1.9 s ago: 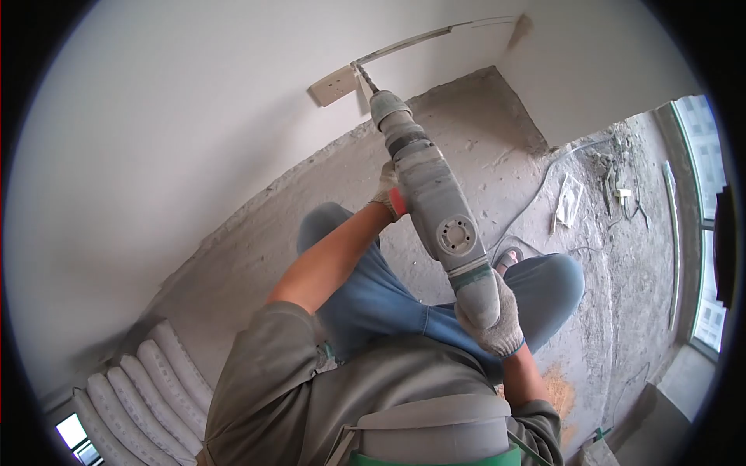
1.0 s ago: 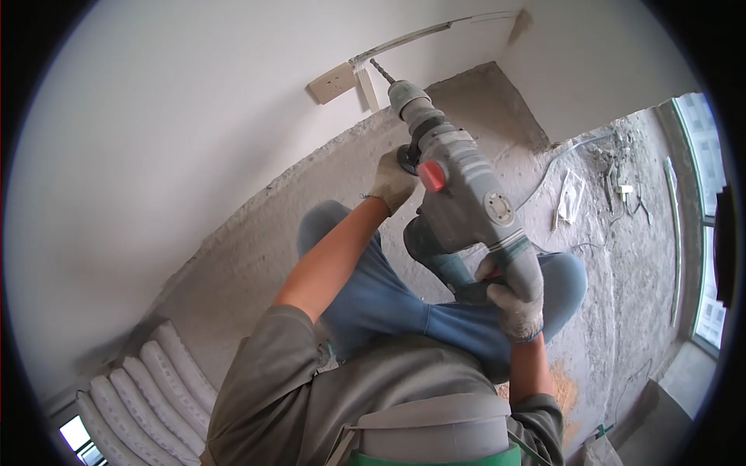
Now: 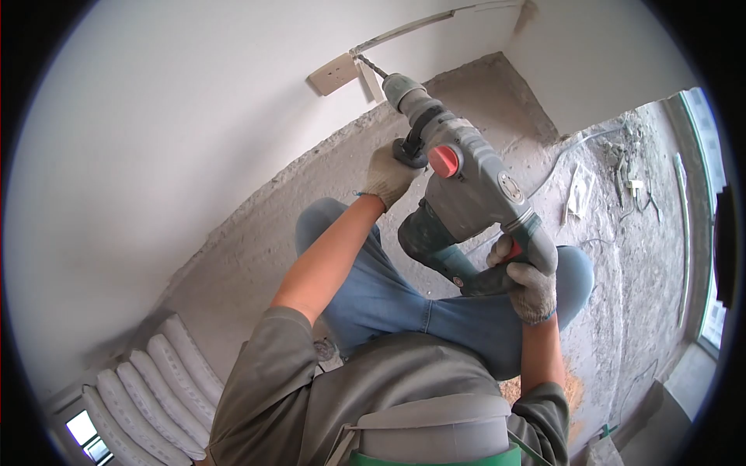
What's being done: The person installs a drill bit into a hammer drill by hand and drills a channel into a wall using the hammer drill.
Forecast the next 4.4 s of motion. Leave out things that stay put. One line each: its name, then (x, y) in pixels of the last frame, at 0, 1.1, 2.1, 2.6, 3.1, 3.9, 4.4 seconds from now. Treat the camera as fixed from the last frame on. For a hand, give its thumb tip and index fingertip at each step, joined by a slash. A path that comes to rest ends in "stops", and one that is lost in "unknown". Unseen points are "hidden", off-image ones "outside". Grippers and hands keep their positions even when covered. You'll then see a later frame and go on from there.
right hand: (518, 273)/(506, 226) (511, 273)/(503, 241) (515, 279)/(503, 230) (509, 271)/(500, 235) (518, 279)/(507, 232) (518, 285)/(506, 232) (511, 267)/(500, 227)

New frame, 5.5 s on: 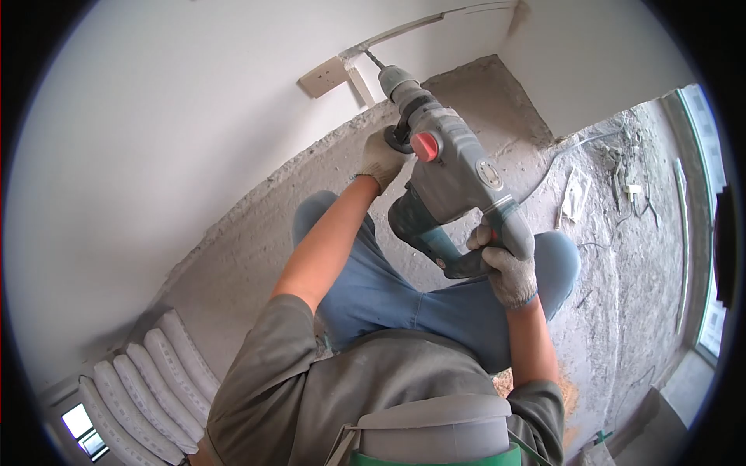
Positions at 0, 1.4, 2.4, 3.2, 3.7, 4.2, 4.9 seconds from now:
gray and teal hammer drill: (455, 163) (451, 163) (433, 159) (466, 146) (483, 126) (476, 146) (474, 147)
left hand: (413, 145)/(405, 138) (409, 150)/(403, 139) (394, 143)/(389, 132) (420, 156)/(418, 140) (431, 124)/(434, 121) (432, 132)/(432, 123) (429, 137)/(433, 125)
right hand: (490, 260)/(483, 223) (498, 257)/(490, 234) (471, 244)/(465, 236) (528, 239)/(510, 194) (553, 192)/(538, 162) (533, 215)/(526, 208) (533, 216)/(525, 207)

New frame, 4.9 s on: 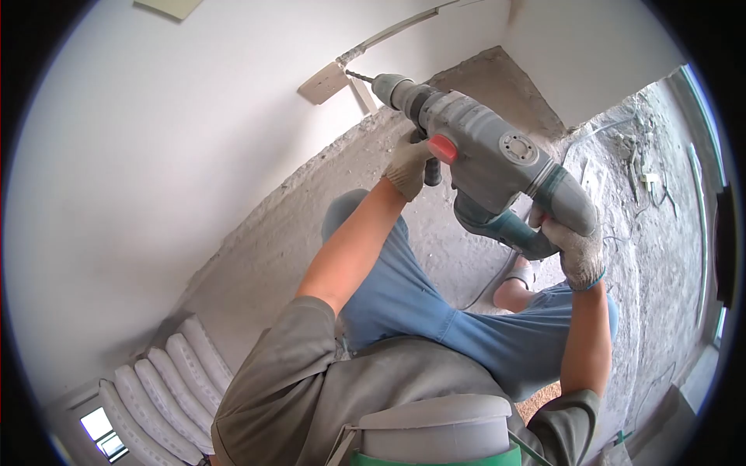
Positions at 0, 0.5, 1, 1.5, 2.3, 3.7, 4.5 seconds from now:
gray and teal hammer drill: (484, 149) (472, 138) (493, 135) (497, 117) (507, 118) (513, 95) (511, 110)
left hand: (437, 140)/(441, 127) (429, 129)/(428, 122) (444, 131)/(442, 120) (438, 126)/(440, 116) (439, 123)/(445, 115) (436, 100)/(446, 105) (446, 117)/(454, 113)
right hand: (546, 222)/(539, 212) (532, 206)/(528, 201) (561, 205)/(557, 191) (575, 170)/(553, 146) (584, 157)/(556, 125) (589, 111)/(557, 83) (591, 146)/(565, 121)

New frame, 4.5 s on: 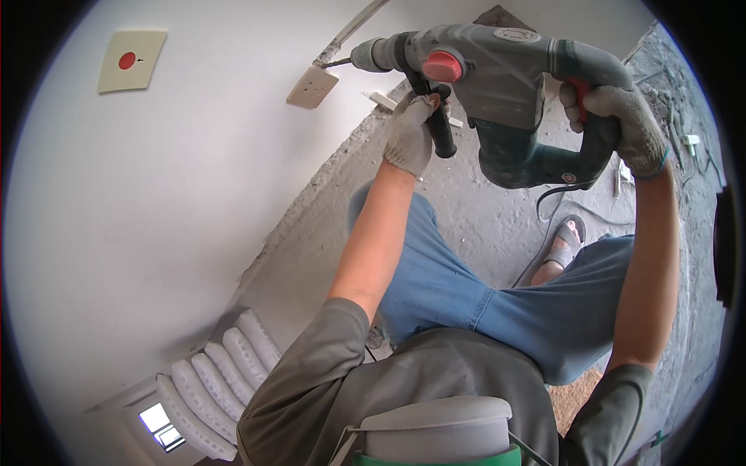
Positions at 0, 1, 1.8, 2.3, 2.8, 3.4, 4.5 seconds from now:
gray and teal hammer drill: (492, 75) (483, 83) (461, 95) (451, 103) (444, 123) (450, 119) (454, 99)
left hand: (428, 98)/(438, 90) (422, 107)/(430, 99) (418, 100)/(427, 89) (414, 98)/(421, 88) (401, 96)/(412, 84) (406, 99)/(416, 90) (418, 109)/(419, 103)
right hand: (595, 101)/(559, 74) (586, 120)/(556, 96) (540, 162)/(543, 141) (526, 169)/(527, 160) (509, 217)/(513, 165) (514, 209)/(521, 167) (545, 171)/(528, 145)

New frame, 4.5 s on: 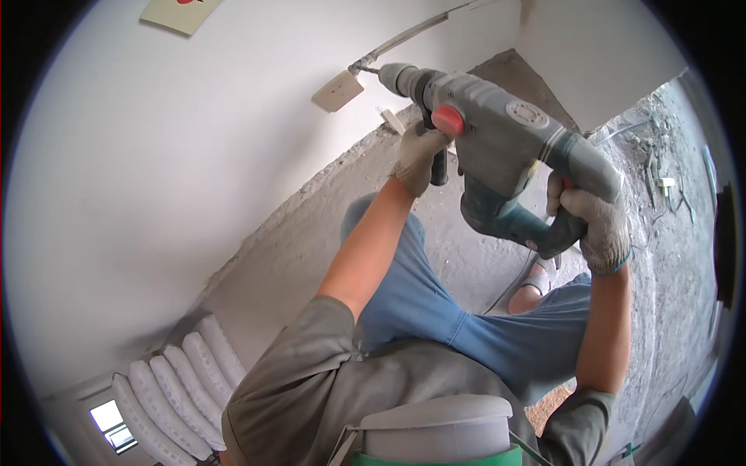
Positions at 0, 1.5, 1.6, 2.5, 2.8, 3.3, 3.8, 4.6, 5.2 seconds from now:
gray and teal hammer drill: (495, 130) (490, 137) (493, 138) (497, 155) (482, 171) (462, 173) (469, 178) (478, 165) (476, 161)
left hand: (451, 132)/(449, 127) (450, 135)/(445, 124) (448, 134)/(445, 124) (453, 149)/(442, 138) (437, 154)/(430, 145) (422, 148)/(415, 142) (428, 157)/(420, 150) (436, 145)/(432, 140) (446, 134)/(454, 122)
right hand: (573, 198)/(559, 178) (559, 211)/(552, 200) (561, 210)/(554, 196) (562, 229)/(547, 200) (528, 247)/(518, 212) (508, 255)/(497, 224) (513, 261)/(503, 241) (530, 246)/(521, 220) (538, 251)/(540, 203)

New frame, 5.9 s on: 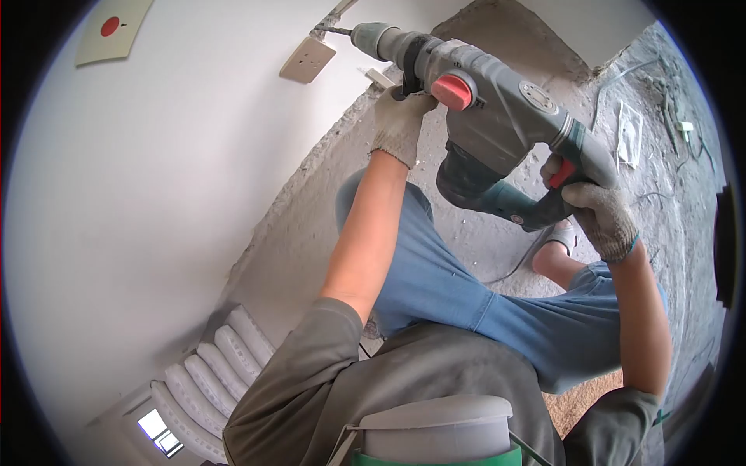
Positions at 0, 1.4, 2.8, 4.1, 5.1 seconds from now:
gray and teal hammer drill: (495, 110) (474, 116) (491, 98) (475, 112) (484, 106)
left hand: (435, 94)/(426, 89) (420, 96)/(405, 94) (435, 87)/(431, 78) (427, 75)/(427, 68) (430, 75)/(434, 64)
right hand: (574, 198)/(552, 156) (543, 203)/(525, 162) (579, 184)/(568, 156) (542, 216)/(543, 170) (550, 216)/(556, 164)

